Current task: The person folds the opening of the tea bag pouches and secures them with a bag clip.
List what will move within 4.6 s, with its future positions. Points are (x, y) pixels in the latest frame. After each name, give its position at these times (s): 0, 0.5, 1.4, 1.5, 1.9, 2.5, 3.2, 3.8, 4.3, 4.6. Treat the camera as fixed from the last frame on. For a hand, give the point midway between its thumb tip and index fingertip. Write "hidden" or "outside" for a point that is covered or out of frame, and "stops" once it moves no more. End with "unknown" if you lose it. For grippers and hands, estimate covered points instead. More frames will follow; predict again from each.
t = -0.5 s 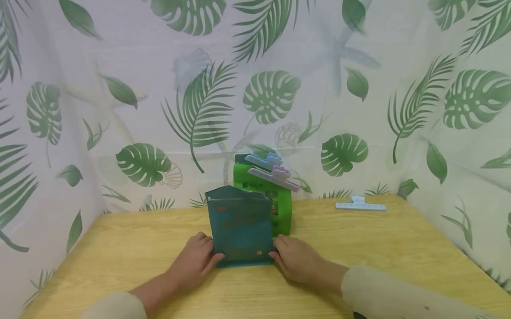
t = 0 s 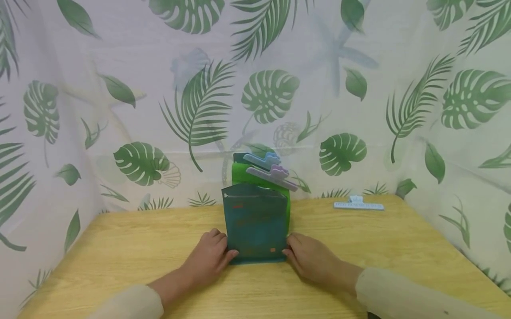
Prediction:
dark teal tea pouch: (255, 225) (265, 224) stops
left hand: (242, 246) (251, 242) (249, 217) (249, 204) (262, 183) (276, 185) (274, 187) stops
right hand: (292, 243) (299, 241) (300, 220) (300, 211) (295, 195) (292, 193) (289, 199) (295, 199) (339, 187) (351, 188)

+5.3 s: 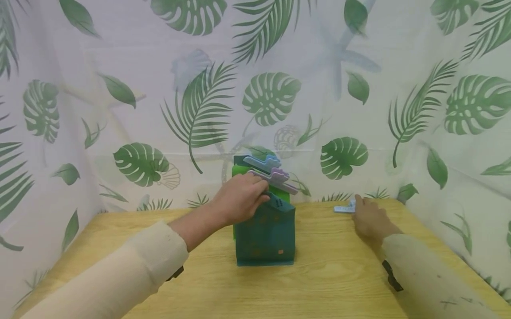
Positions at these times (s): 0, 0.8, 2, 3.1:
light blue bag clip: (355, 209) (351, 220) (321, 201) (282, 204)
right hand: (355, 201) (355, 211) (328, 193) (296, 194)

